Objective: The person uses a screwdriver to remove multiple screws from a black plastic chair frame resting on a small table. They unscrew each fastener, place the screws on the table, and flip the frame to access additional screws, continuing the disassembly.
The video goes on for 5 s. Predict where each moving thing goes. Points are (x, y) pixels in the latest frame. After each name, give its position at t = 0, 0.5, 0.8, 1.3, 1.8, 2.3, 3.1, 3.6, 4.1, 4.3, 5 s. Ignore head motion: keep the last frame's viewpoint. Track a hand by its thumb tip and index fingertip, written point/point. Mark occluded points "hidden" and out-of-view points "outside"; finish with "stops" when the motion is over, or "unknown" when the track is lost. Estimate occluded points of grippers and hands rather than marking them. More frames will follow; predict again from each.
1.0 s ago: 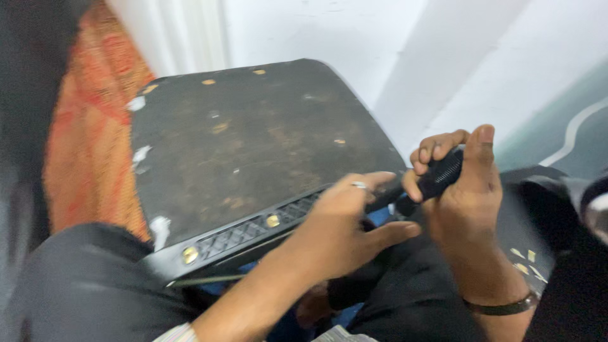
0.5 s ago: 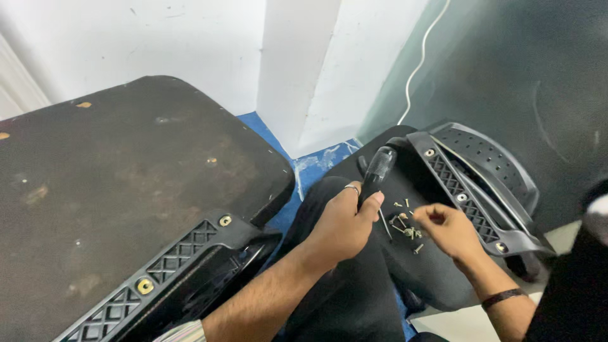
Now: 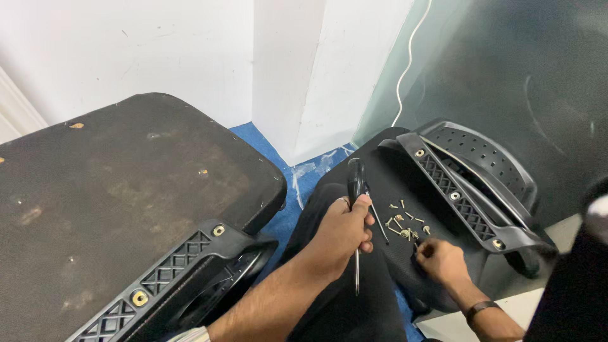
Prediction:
large black-handled screwdriver: (356, 207) (352, 212) (335, 208) (281, 187) (218, 145) (179, 180) (110, 200) (33, 223) (96, 257) (93, 277) (118, 285)
small black-handled screwdriver: (374, 211) (374, 211) (374, 211) (374, 211) (374, 211) (374, 211) (331, 152) (182, 208) (188, 192) stops
black plastic chair armrest: (157, 306) (157, 306) (157, 306) (157, 306) (157, 306) (157, 306) (157, 306) (157, 306) (157, 306) (157, 323) (152, 334)
brass screw: hidden hidden hidden hidden hidden hidden hidden hidden (220, 174) (250, 197) (244, 203)
left hand: (366, 197)/(368, 212) (362, 205)/(364, 218) (345, 199)/(347, 214) (278, 168)/(295, 178) (232, 149)/(222, 144) (204, 188)/(179, 176) (191, 151)/(213, 171) (35, 180)/(65, 202) (134, 224)/(124, 264) (140, 262)/(112, 296) (173, 293)/(139, 293)
right hand: (418, 253)/(422, 251) (398, 232)/(399, 225) (397, 228)/(399, 222) (399, 222)/(398, 215) (393, 164)/(387, 166) (412, 182)/(401, 187) (333, 142)/(334, 158) (194, 207)/(189, 207) (219, 180)/(222, 165) (253, 204)/(252, 198) (266, 203)/(258, 208)

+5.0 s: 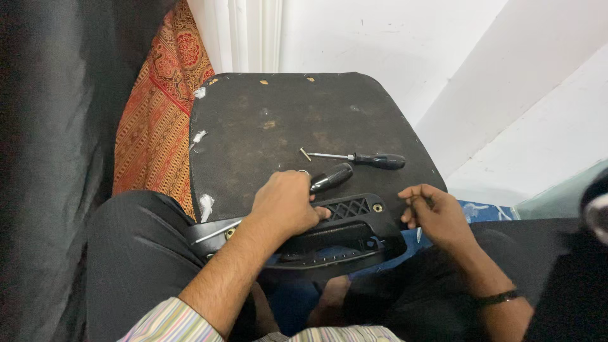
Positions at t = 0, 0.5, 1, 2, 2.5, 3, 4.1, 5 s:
large black-handled screwdriver: (299, 192) (326, 211) (327, 211) (320, 209) (319, 207) (318, 207) (255, 222) (215, 240)
black plastic chair armrest: (306, 236) (307, 237) (306, 237) (309, 235) (310, 235) (310, 236) (320, 234) (326, 238)
brass screw: (395, 187) (391, 189) (390, 187) (378, 203) (380, 201) hidden hidden hidden
brass screw: (332, 174) (332, 174) (332, 174) (332, 174) (332, 174) (332, 174) (334, 174) (328, 207)
left hand: (328, 218)/(306, 205) (339, 225)/(329, 211) (335, 225)/(328, 210) (339, 228)/(321, 214) (341, 226)/(324, 212) (340, 227)/(321, 215) (275, 243)/(262, 219) (242, 256)/(229, 234)
right hand: (409, 197)/(399, 198) (385, 233)/(389, 191) (389, 225)/(389, 192) (384, 206)/(380, 194) (374, 208)/(379, 192) (373, 202)/(378, 187) (340, 187)/(339, 172) (339, 205)/(333, 195)

